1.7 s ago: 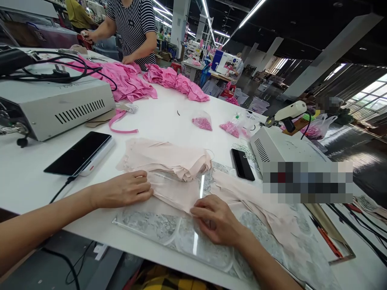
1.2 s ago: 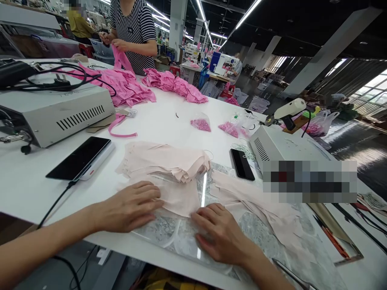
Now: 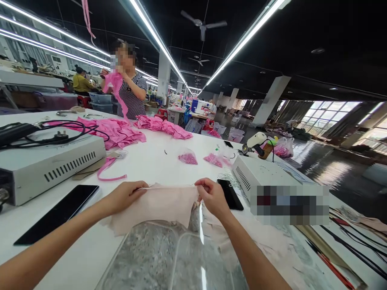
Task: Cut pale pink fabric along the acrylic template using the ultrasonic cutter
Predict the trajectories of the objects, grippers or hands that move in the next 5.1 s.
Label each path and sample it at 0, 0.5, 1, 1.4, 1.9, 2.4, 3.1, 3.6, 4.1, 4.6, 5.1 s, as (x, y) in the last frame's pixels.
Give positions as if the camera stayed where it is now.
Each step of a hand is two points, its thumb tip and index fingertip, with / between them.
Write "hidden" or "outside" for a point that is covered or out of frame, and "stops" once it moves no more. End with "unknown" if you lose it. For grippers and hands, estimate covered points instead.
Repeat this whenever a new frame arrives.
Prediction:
pale pink fabric piece: (158, 205) (156, 196) (151, 194) stops
pale pink fabric piece: (263, 238) (263, 238) (250, 230) (256, 232) (247, 240) (232, 232) (239, 245) (237, 266) (223, 284) (211, 269) (209, 269)
left hand: (145, 189)/(148, 194) (160, 182)/(163, 178) (231, 223)/(230, 214) (239, 217)/(235, 218) (230, 267)/(219, 266) unknown
right hand: (191, 186)/(192, 182) (199, 189)/(201, 183) (268, 273)/(261, 270) outside outside/(265, 273) (256, 261)/(248, 257) (274, 268)/(263, 261) outside outside/(252, 286) (259, 281)/(248, 270) outside

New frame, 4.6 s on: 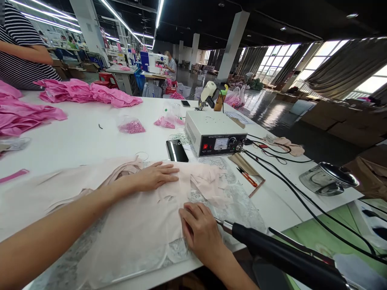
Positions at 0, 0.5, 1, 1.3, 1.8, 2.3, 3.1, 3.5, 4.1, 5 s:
pale pink fabric piece: (139, 230) (131, 233) (129, 239) (127, 235) (128, 235) (126, 235) (123, 229) (133, 217) (149, 203) (150, 199)
left hand: (168, 179)/(178, 181) (153, 239)/(170, 234) (177, 215)/(182, 214) (172, 213)/(173, 219) (167, 216)/(176, 213) (159, 233)/(161, 238) (165, 236)/(180, 237) (179, 235)/(192, 242) (192, 239)/(204, 248) (187, 237)/(201, 247)
right hand: (187, 217)/(178, 213) (206, 237)/(194, 227) (194, 228)/(189, 214) (183, 232)/(182, 208) (200, 223)/(194, 211) (184, 244)/(185, 218) (209, 238)/(201, 225) (228, 236)/(219, 227) (245, 238)/(238, 234) (250, 239)/(260, 222)

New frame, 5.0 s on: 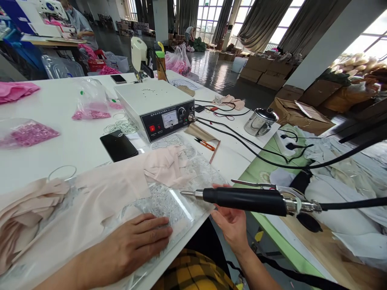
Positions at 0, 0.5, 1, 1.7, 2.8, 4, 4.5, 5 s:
pale pink fabric piece: (76, 242) (62, 262) (59, 267) (58, 267) outside outside outside outside
black handheld ultrasonic cutter: (245, 200) (274, 210) (272, 217) (268, 216) (255, 218) (257, 229) (265, 229) (260, 217)
left hand: (152, 247)/(171, 244) (157, 252)/(170, 248) (157, 251)/(170, 247) (157, 251)/(170, 247) (159, 254)/(169, 251) (158, 254)/(170, 250) (153, 248)/(162, 240) (154, 244)/(165, 233)
right hand: (213, 210)/(218, 188) (249, 203)/(244, 183) (240, 214)/(234, 207) (233, 216)/(230, 211) (218, 218)/(216, 212) (214, 235)/(214, 228) (219, 227)/(220, 217) (215, 213)/(218, 206)

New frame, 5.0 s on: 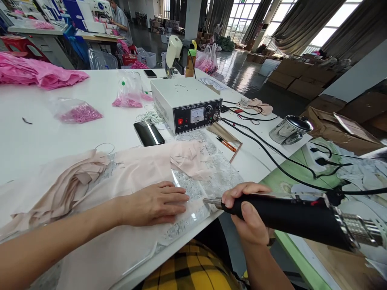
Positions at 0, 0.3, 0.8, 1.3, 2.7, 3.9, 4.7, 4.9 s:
pale pink fabric piece: (106, 238) (116, 223) (116, 215) (114, 218) (108, 234) stops
black handheld ultrasonic cutter: (287, 216) (283, 206) (279, 197) (276, 193) (271, 190) (274, 207) (263, 211) (259, 212)
left hand: (176, 219)/(185, 214) (178, 220)/(183, 216) (174, 223)/(187, 216) (176, 223)/(178, 220) (168, 227)/(181, 219) (170, 226)/(177, 220) stops
right hand: (245, 201)/(246, 196) (240, 194)/(243, 189) (241, 187)/(242, 183) (240, 185)/(241, 182) (240, 185)/(240, 179) (241, 200)/(238, 192) (230, 204)/(231, 199) (228, 206)/(228, 201)

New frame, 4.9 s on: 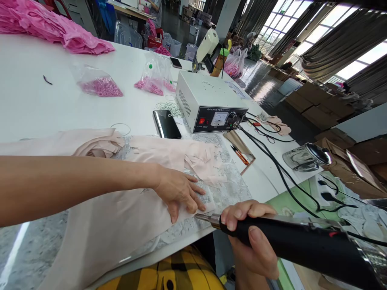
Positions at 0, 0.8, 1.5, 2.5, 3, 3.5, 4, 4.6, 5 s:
pale pink fabric piece: (118, 219) (118, 219) (118, 219) (118, 219) (122, 230) (123, 219) (128, 214) (127, 209) (127, 208)
black handheld ultrasonic cutter: (293, 242) (277, 239) (267, 244) (325, 259) (318, 239) (282, 218) (271, 207) (264, 204) (274, 206)
left hand: (175, 225)/(182, 219) (174, 225)/(181, 218) (173, 225)/(179, 219) (186, 216)/(188, 211) (167, 253)/(184, 231) (167, 227)/(180, 214) (170, 217)/(184, 210) (170, 208)/(187, 199) (172, 209)/(187, 198)
right hand: (254, 224)/(253, 218) (240, 229)/(239, 221) (229, 232)/(229, 227) (288, 239)/(282, 227) (280, 223)/(277, 213) (261, 209)/(255, 204) (253, 199)/(249, 194) (247, 196)/(244, 189) (255, 198)/(252, 191)

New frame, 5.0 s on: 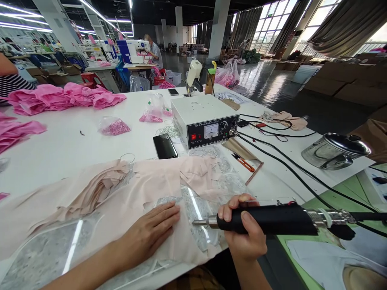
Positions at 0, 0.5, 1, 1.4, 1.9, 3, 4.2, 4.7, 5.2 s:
black handheld ultrasonic cutter: (266, 220) (252, 216) (248, 217) (249, 215) (248, 213) (239, 210) (234, 207) (246, 209) (247, 211)
right hand: (244, 211)/(241, 203) (232, 209)/(230, 202) (229, 209)/(225, 203) (229, 209)/(225, 202) (227, 206)/(223, 200) (213, 197)/(215, 195) (208, 195)/(211, 193) (218, 197)/(219, 194) (220, 199)/(221, 195)

